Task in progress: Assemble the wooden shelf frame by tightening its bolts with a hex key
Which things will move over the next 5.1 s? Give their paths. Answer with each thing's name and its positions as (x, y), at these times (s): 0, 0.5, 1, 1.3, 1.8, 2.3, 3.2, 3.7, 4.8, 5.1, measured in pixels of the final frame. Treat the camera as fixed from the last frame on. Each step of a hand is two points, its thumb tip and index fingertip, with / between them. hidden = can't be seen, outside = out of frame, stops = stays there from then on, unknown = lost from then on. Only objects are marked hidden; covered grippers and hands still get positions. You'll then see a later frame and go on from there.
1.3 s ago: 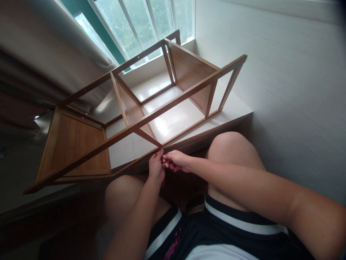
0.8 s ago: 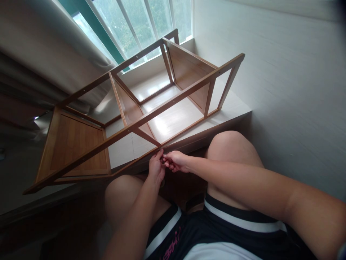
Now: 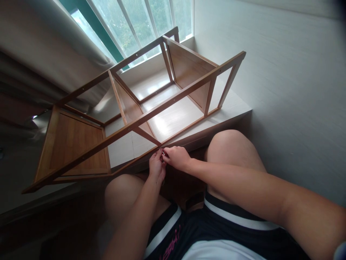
right hand: (163, 155)/(167, 155) (163, 155)/(168, 155) (163, 156)/(167, 156) (161, 154)/(165, 161) (162, 154)/(163, 161) (163, 154)/(163, 161) (163, 155)/(166, 162) (163, 154)/(167, 156) (162, 156)/(163, 164) (161, 155)/(165, 163)

